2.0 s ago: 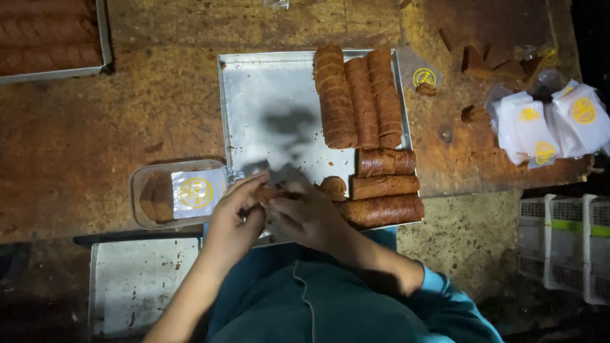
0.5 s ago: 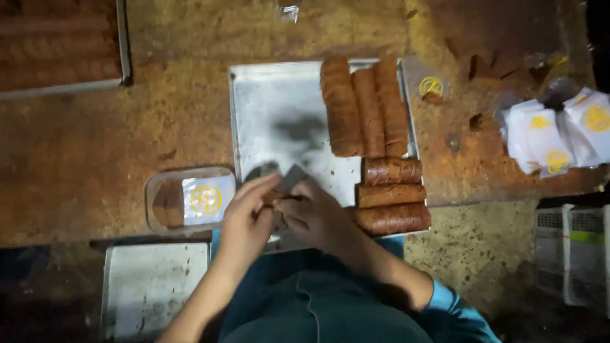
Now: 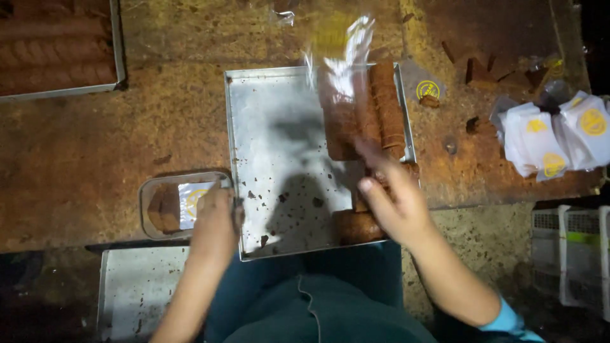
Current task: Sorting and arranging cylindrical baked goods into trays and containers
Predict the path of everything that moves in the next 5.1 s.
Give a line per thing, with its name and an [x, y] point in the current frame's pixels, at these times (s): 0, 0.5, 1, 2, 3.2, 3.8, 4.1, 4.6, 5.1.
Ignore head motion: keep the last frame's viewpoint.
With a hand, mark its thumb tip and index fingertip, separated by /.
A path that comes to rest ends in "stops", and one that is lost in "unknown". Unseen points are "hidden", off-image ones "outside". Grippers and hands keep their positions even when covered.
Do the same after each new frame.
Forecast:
long sliced brown cake roll: [360, 227] [360, 227] [360, 227] [370, 219] [259, 242] stops
round brown cake slice: hidden [320, 191] [305, 200] hidden hidden hidden hidden hidden hidden
clear wrapper with yellow logo: [195, 202] [199, 197] [258, 183] hidden hidden hidden hidden hidden hidden
clear wrapper with yellow logo: hidden hidden [198, 203] [199, 195] [221, 191] [254, 108] [277, 46] hidden hidden
clear wrapper with yellow logo: hidden hidden hidden hidden hidden [194, 204] [194, 204] [195, 199] [241, 195]
left hand: [240, 208]/[232, 196] [231, 210]/[236, 204] [282, 217]/[295, 193] [227, 207]/[228, 201] [229, 209]/[236, 186] [291, 221]/[300, 197] [221, 209]/[225, 191] [234, 211]/[226, 212] [258, 213]/[264, 196]
right hand: [354, 179]/[356, 152] [310, 203]/[318, 180] [279, 216]/[284, 176] [384, 228]/[409, 202] [332, 247]/[325, 226] [296, 214]/[296, 179] [340, 163]/[359, 116] [333, 207]/[330, 186] [292, 217]/[285, 197]

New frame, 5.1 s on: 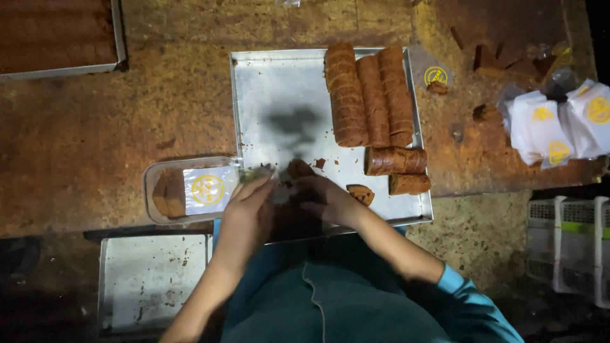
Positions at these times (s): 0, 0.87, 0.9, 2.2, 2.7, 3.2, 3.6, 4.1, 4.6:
round brown cake slice: [359, 195] hidden hidden hidden [354, 201] [335, 185] [320, 180] [322, 209] hidden
clear wrapper with yellow logo: hidden hidden hidden [214, 188] [209, 184] [209, 184] [255, 179] [303, 193] hidden
left hand: [269, 198]/[276, 181] [300, 215]/[307, 201] [297, 215]/[303, 202] [304, 237]/[328, 216] [233, 197]/[228, 194] [228, 185]/[228, 187] [246, 202]/[267, 188] [310, 228]/[323, 206] [232, 189]/[233, 190]
right hand: [300, 204]/[294, 184] [312, 197]/[301, 176] [319, 195]/[301, 185] [330, 210]/[305, 198] [356, 221]/[361, 202] [339, 194]/[344, 175] [324, 196]/[335, 171] [320, 207]/[305, 180] [320, 235]/[314, 206]

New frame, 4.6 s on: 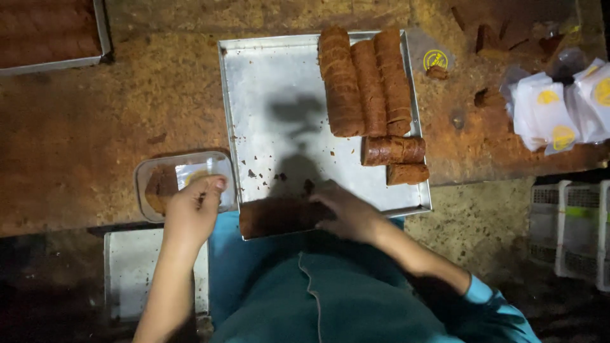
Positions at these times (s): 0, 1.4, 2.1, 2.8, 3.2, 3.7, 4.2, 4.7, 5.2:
clear wrapper with yellow logo: hidden [202, 180] [319, 51] hidden hidden hidden hidden hidden hidden
clear wrapper with yellow logo: hidden hidden [194, 184] [249, 173] [282, 178] hidden hidden hidden hidden
clear wrapper with yellow logo: hidden hidden hidden [196, 187] [196, 187] [200, 178] [233, 171] [282, 163] [273, 11]
left hand: [224, 183]/[225, 184] [231, 196]/[235, 189] [237, 192]/[226, 174] [264, 196]/[271, 175] [287, 225]/[303, 209] [223, 192]/[224, 191] [233, 193]/[246, 175] [278, 190]/[281, 162] [237, 184]/[224, 170]
right hand: [316, 227]/[309, 197] [319, 170]/[326, 153] [359, 121]/[370, 52] [313, 198]/[330, 164] [300, 196]/[293, 176] [284, 236]/[264, 206] [290, 230]/[292, 203] [288, 207]/[276, 176] [340, 137]/[353, 94]

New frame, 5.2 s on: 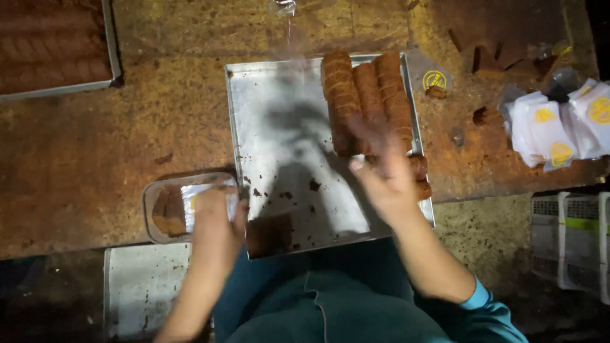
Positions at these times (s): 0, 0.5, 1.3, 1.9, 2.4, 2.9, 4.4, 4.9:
narrow sliced brown cake roll: [422, 191] [422, 191] [422, 191] [422, 191] [422, 191] [422, 191] [422, 191] [340, 223]
clear wrapper with yellow logo: [198, 202] [211, 201] [317, 197] hidden hidden hidden hidden hidden
clear wrapper with yellow logo: hidden hidden [209, 207] [208, 200] [280, 186] [303, 102] hidden hidden
clear wrapper with yellow logo: hidden hidden hidden hidden [206, 205] [206, 205] [210, 198] [214, 191]
left hand: [247, 204]/[235, 190] [242, 220]/[246, 217] [287, 221]/[287, 204] [215, 210]/[211, 206] [280, 212]/[283, 193] [251, 219]/[247, 202] [235, 212]/[227, 217] [240, 203]/[240, 199]
right hand: [351, 161]/[363, 120] [304, 236]/[309, 236] [329, 192]/[317, 172] [284, 230]/[274, 209] [294, 219]/[274, 200] [328, 166]/[327, 137] [416, 143]/[439, 104] [344, 231]/[344, 205]

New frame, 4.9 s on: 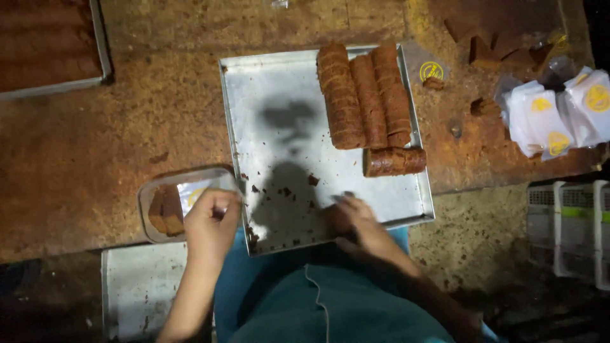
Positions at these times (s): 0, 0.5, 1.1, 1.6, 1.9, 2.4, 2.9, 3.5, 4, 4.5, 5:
narrow sliced brown cake roll: [338, 219] [269, 234] [269, 234] [269, 234] [272, 238] hidden hidden [262, 231] hidden hidden hidden
glossy sliced brown cake roll: [395, 161] [395, 161] [395, 161] [395, 161] [395, 161] [395, 161] [395, 161] [395, 161] [395, 161] [395, 161] [367, 166]
round brown cake slice: hidden [300, 146] [271, 203] hidden hidden hidden hidden hidden hidden hidden hidden
clear wrapper with yellow logo: [210, 191] [239, 188] [275, 184] [312, 144] hidden hidden hidden hidden hidden hidden hidden
clear wrapper with yellow logo: hidden hidden [203, 207] [203, 207] [207, 202] [246, 197] [292, 188] hidden hidden hidden hidden
clear wrapper with yellow logo: hidden hidden hidden hidden hidden [205, 207] [205, 207] [203, 198] [266, 188] [246, 60] hidden
clear wrapper with yellow logo: hidden hidden hidden hidden hidden hidden hidden hidden [195, 211] [195, 211] [201, 199]
left hand: [236, 203]/[236, 198] [245, 204]/[256, 194] [268, 218]/[277, 191] [253, 205]/[256, 203] [252, 211]/[236, 216] [261, 223]/[268, 200] [296, 235]/[313, 211] [227, 214]/[229, 210] [260, 211]/[261, 178] [240, 211]/[233, 197] [240, 209]/[234, 208]
right hand: [343, 227]/[341, 201] [310, 208]/[302, 171] [273, 216]/[263, 198] [332, 169]/[333, 169] [272, 252]/[256, 239] [308, 217]/[304, 186] [302, 206]/[306, 179] [272, 244]/[247, 211] [272, 211]/[262, 200] [338, 155]/[350, 111] [365, 189]/[380, 164]

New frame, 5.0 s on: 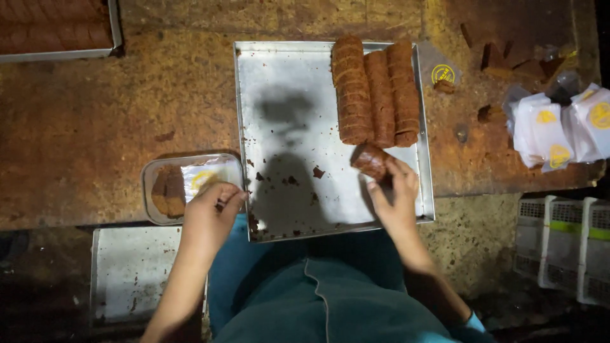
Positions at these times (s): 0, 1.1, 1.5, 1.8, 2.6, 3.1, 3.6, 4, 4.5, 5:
glossy sliced brown cake roll: [374, 162] [304, 160] [304, 160] [301, 159] [305, 162] [305, 162] hidden hidden hidden hidden
round brown cake slice: hidden hidden hidden hidden hidden hidden [315, 163] [304, 197] hidden hidden
round brown cake slice: hidden hidden hidden hidden hidden hidden hidden [308, 142] [308, 142] [291, 175]
clear wrapper with yellow logo: [209, 180] [281, 179] [318, 70] hidden hidden hidden hidden hidden hidden hidden
clear wrapper with yellow logo: hidden [206, 190] [206, 190] [205, 182] [279, 171] [359, 56] hidden hidden hidden hidden
clear wrapper with yellow logo: hidden hidden hidden hidden [208, 189] [208, 189] [215, 184] [284, 175] hidden hidden
clear wrapper with yellow logo: hidden hidden hidden hidden hidden hidden hidden [210, 190] [210, 183] [260, 183]
left hand: [245, 195]/[239, 193] [291, 199]/[303, 172] [263, 180]/[267, 177] [239, 188]/[235, 186] [293, 185]/[296, 160] [260, 201]/[253, 188] [235, 195]/[247, 186] [281, 196]/[295, 172] [242, 199]/[239, 193] [252, 196]/[267, 171]
right hand: [369, 186]/[386, 162] [301, 217]/[297, 178] [363, 150]/[390, 104] [325, 186]/[327, 161] [314, 207]/[301, 186] [352, 159]/[361, 125] [321, 180]/[327, 169] [301, 209]/[289, 179] [320, 126]/[333, 88] [289, 191]/[307, 165]

